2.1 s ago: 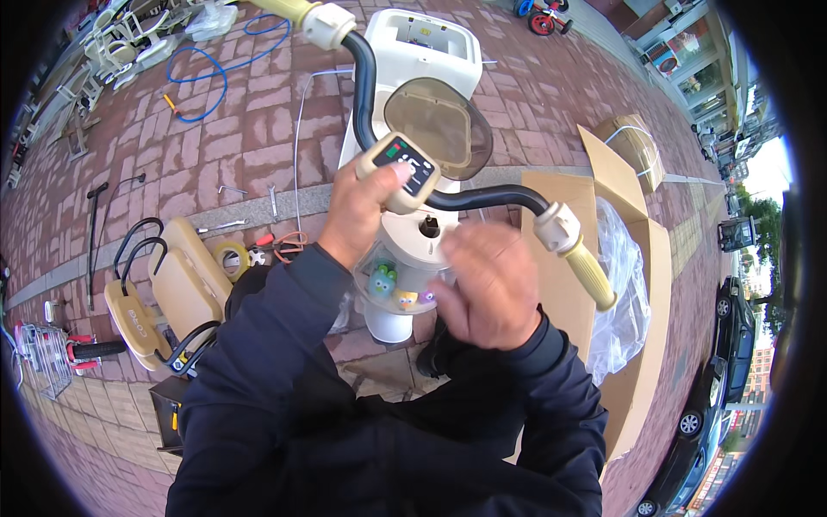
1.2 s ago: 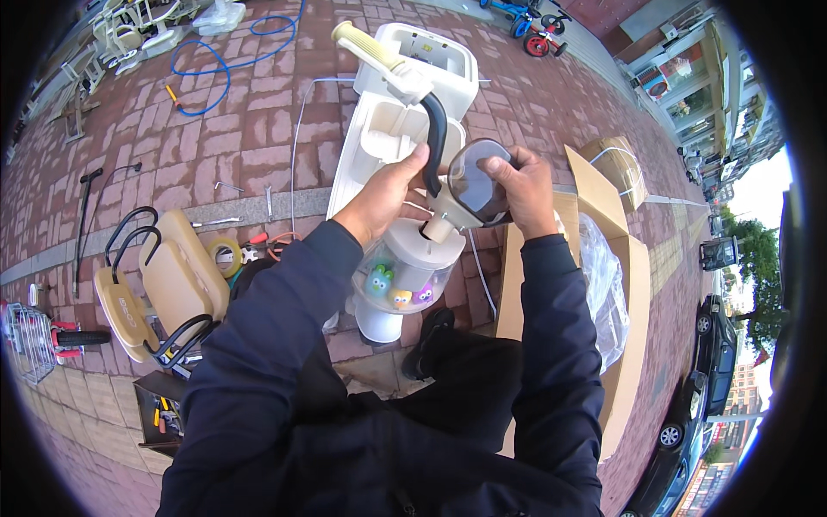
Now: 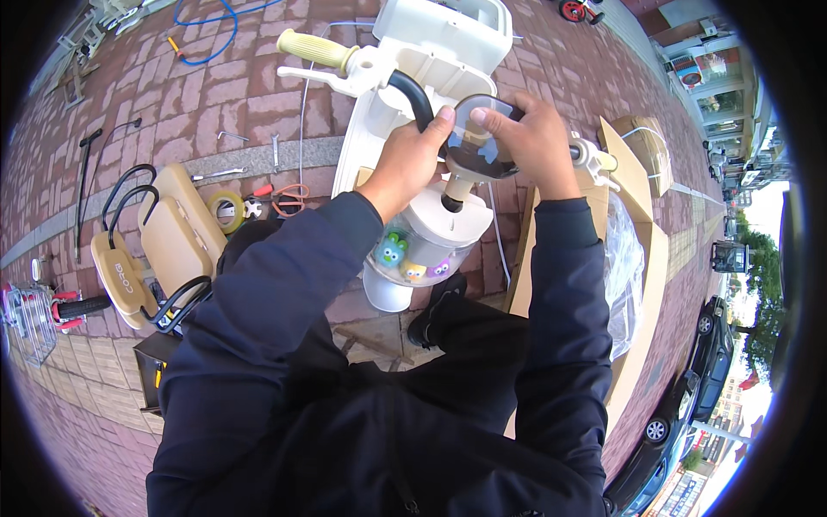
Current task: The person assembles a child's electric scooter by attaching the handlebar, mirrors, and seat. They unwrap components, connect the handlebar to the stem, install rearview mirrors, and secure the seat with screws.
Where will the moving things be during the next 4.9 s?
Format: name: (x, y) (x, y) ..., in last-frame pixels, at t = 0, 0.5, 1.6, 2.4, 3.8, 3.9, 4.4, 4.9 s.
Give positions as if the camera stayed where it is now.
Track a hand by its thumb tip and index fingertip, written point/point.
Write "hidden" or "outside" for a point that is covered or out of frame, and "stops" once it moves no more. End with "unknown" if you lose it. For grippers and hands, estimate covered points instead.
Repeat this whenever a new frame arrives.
handlebar with cream grips and tinted visor: (473, 145) (479, 165) (487, 149) (482, 149) (477, 162) (475, 164) (473, 169) (492, 180)
left hand: (449, 107)/(454, 134) (452, 131)/(448, 138) (452, 204)/(442, 166) (452, 205)/(446, 165) (451, 207)/(439, 180) (451, 211)/(444, 183) (450, 217)/(447, 197) (447, 215)/(449, 185)
right hand: (472, 118)/(496, 116) (478, 143)/(500, 132) (512, 96)/(505, 112) (496, 107)/(508, 128) (473, 128)/(502, 137) (471, 131)/(501, 140) (492, 177)/(504, 141) (525, 207)/(522, 188)

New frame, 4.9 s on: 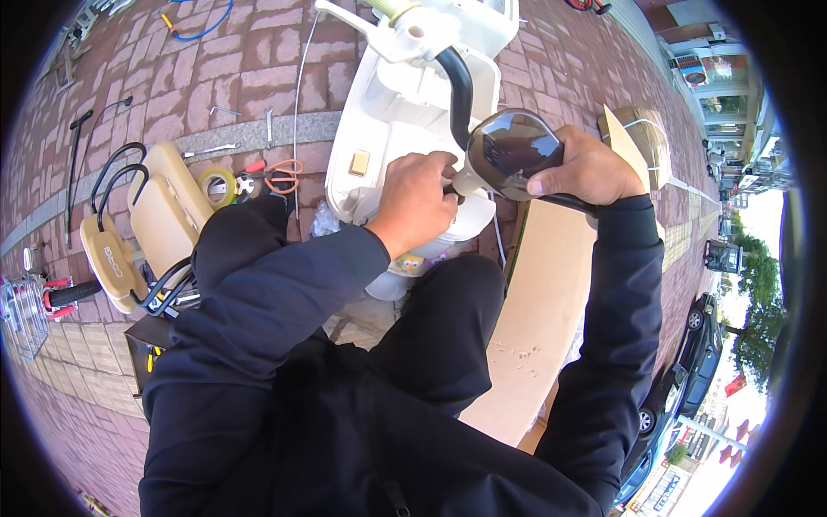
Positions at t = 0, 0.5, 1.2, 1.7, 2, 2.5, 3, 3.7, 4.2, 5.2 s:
handlebar with cream grips and tinted visor: (498, 160) (498, 178) (491, 176) (487, 168) (492, 172) (493, 163) (493, 184) (483, 197) (475, 196) (468, 208)
left hand: (448, 195)/(451, 164) (440, 202)/(449, 179) (443, 200)/(451, 185) (469, 209)/(461, 201) (468, 208)/(462, 197) (446, 208)/(448, 174) (436, 207)/(446, 190) (435, 204)/(440, 195) (435, 201)/(441, 189) (435, 157)/(424, 187)
right hand: (532, 190)/(529, 170) (533, 213)/(523, 186) (530, 206)/(527, 183) (561, 194)/(583, 185) (594, 186)/(557, 191) (574, 158)/(559, 182) (580, 172)/(564, 194) (581, 180)/(556, 203) (565, 169)/(549, 196) (531, 194)/(521, 216)

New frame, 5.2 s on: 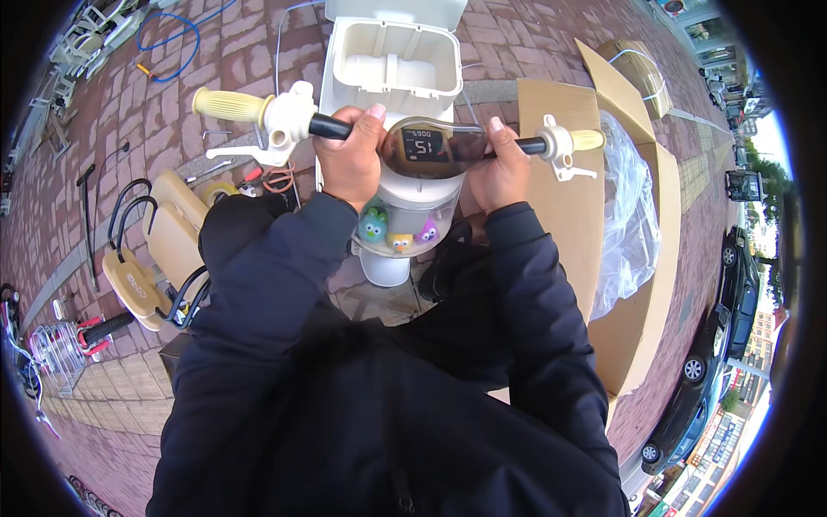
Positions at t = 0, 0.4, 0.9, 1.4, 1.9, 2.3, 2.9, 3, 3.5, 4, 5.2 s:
handlebar with cream grips and tinted visor: (424, 146) (453, 102) (459, 132) stops
white toy scooter body: (394, 132) (411, 99) (406, 111) (400, 123) stops
clear plastic parts bag: (312, 197) (312, 197) (312, 197) (312, 197) (312, 197) (334, 218) (298, 256) (317, 278) (397, 264) (361, 265) (366, 249)
round white rearview mirror: hidden hidden hidden hidden (302, 223) (304, 251) (308, 289) (332, 305) (446, 310) hidden hidden
left hand: (379, 108)/(378, 138) (420, 69)/(414, 97) (431, 115)/(426, 113) (420, 96)/(434, 110) (271, 155)/(262, 160) (300, 188)/(280, 202) (272, 237)/(262, 234) (292, 243)/(280, 225) (390, 248)/(381, 230) (369, 242)/(369, 241) (364, 268)/(355, 246)
right hand: (494, 123)/(492, 148) (531, 76)/(528, 103) (516, 111)/(501, 118) (526, 122)/(492, 130) (431, 250)/(446, 264) (323, 253)/(335, 244) (319, 252)/(325, 247) (330, 258)/(327, 241) (430, 236)/(435, 220) (365, 282)/(377, 258) (376, 241)/(378, 246)

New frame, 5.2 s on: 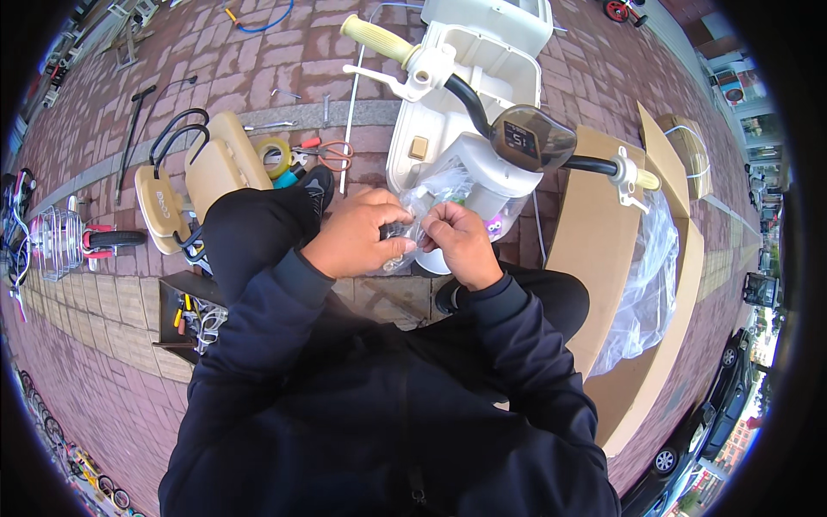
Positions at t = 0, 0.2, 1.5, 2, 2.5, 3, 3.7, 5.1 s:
clear plastic parts bag: (416, 222) (420, 226) (399, 221) (360, 180) (397, 166) (382, 181) (392, 216) (359, 242)
round white rearview mirror: hidden hidden hidden (390, 216) (424, 200) (394, 220) (398, 248) (348, 260)
left hand: (407, 241)/(404, 218) (408, 236)/(397, 230) (391, 195)/(386, 208) (322, 139)/(341, 138) (356, 134)/(370, 139) (368, 160)/(372, 146) (387, 194)/(392, 193) (352, 221)/(351, 221)
right hand: (425, 221)/(425, 227) (420, 223)/(420, 230) (432, 212)/(434, 208) (409, 214)/(404, 197) (430, 195)/(431, 166) (408, 216)/(414, 194) (410, 214)/(410, 207) (398, 255)/(400, 256)

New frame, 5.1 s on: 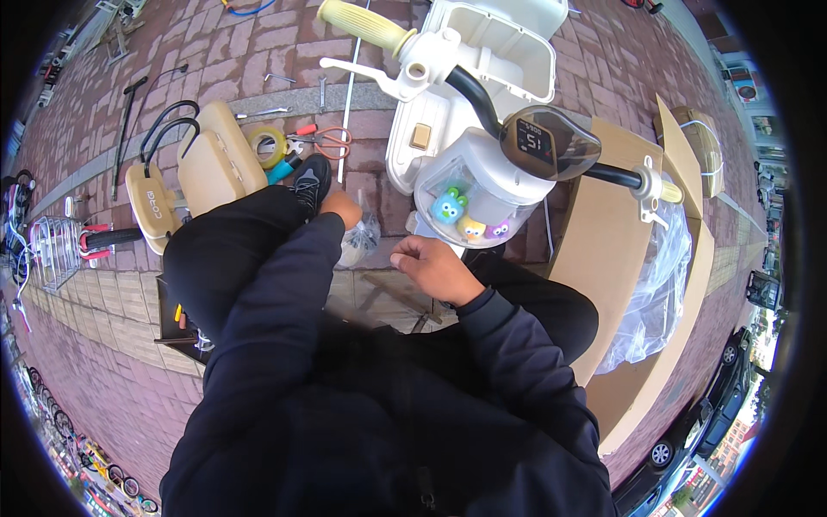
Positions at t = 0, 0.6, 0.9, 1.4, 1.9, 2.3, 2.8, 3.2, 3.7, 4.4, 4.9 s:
clear plastic parts bag: (358, 235) (355, 229) (386, 225) (400, 224) (411, 225) (410, 221) (394, 207) (386, 193) (397, 196) (386, 193) (377, 188)
round white rearview mirror: (346, 253) (358, 269) (391, 271) (419, 268) (432, 269) (428, 267) (404, 243) (395, 232) (391, 247) (396, 247) (393, 234)
round white rearview mirror: hidden hidden hidden (377, 252) (390, 250) (389, 252) (395, 248) (400, 245) (407, 240) (420, 224) (420, 215)
left hand: (351, 212)/(349, 211) (344, 202)/(351, 196) (352, 181)/(364, 175) (371, 193)/(385, 185) (380, 199)/(390, 189) (383, 205)/(392, 185) (388, 203)/(402, 189) (372, 190)/(384, 178) (378, 206)/(391, 182) (393, 210)/(399, 192) (375, 206)/(381, 181)
right hand: (395, 260)/(398, 259) (379, 216)/(382, 197) (417, 202)/(415, 197) (431, 202)/(425, 198) (441, 197)/(429, 189) (444, 190)/(423, 185) (424, 207)/(450, 174) (420, 223)/(414, 213) (389, 256)/(401, 222) (405, 226)/(412, 216) (413, 216)/(416, 211)

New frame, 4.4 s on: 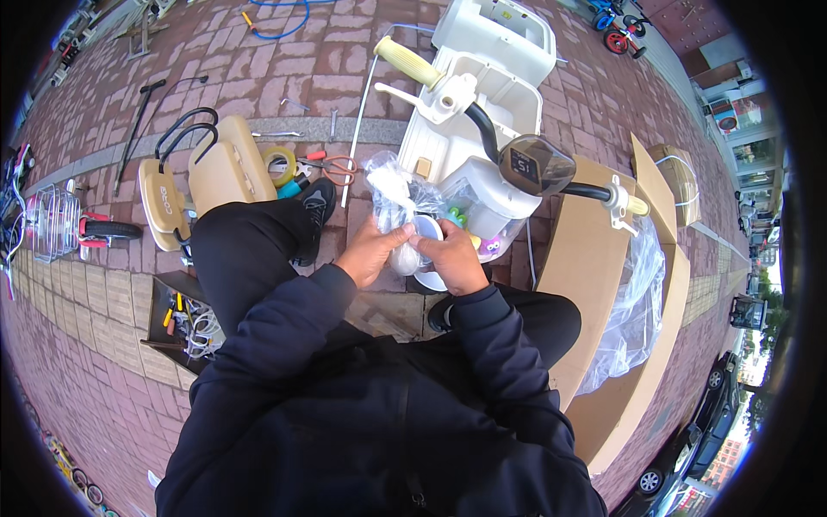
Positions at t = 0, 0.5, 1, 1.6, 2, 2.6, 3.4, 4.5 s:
clear plastic parts bag: (399, 207) (390, 203) (385, 205) (395, 207) (390, 198) (381, 224) (356, 204) (356, 204)
round white rearview mirror: (404, 255) (401, 245) (396, 243) (416, 243) (404, 247) (410, 268) (475, 241) (471, 130)
round white rearview mirror: (426, 235) (426, 229) (419, 234) (436, 230) (427, 237) (421, 278) (514, 252) (665, 147)
left hand: (405, 221)/(409, 209) (387, 219)/(393, 198) (384, 231)/(384, 229) (386, 215)/(395, 218) (382, 214)/(387, 215) (370, 221)/(370, 223) (425, 249)/(437, 237) (494, 184)/(498, 166)
right hand: (414, 235)/(419, 230) (421, 228)/(421, 227) (409, 229)/(413, 227) (425, 239)/(415, 221) (416, 248)/(409, 218) (397, 283)/(398, 261) (540, 234)/(482, 221) (656, 144)/(645, 139)

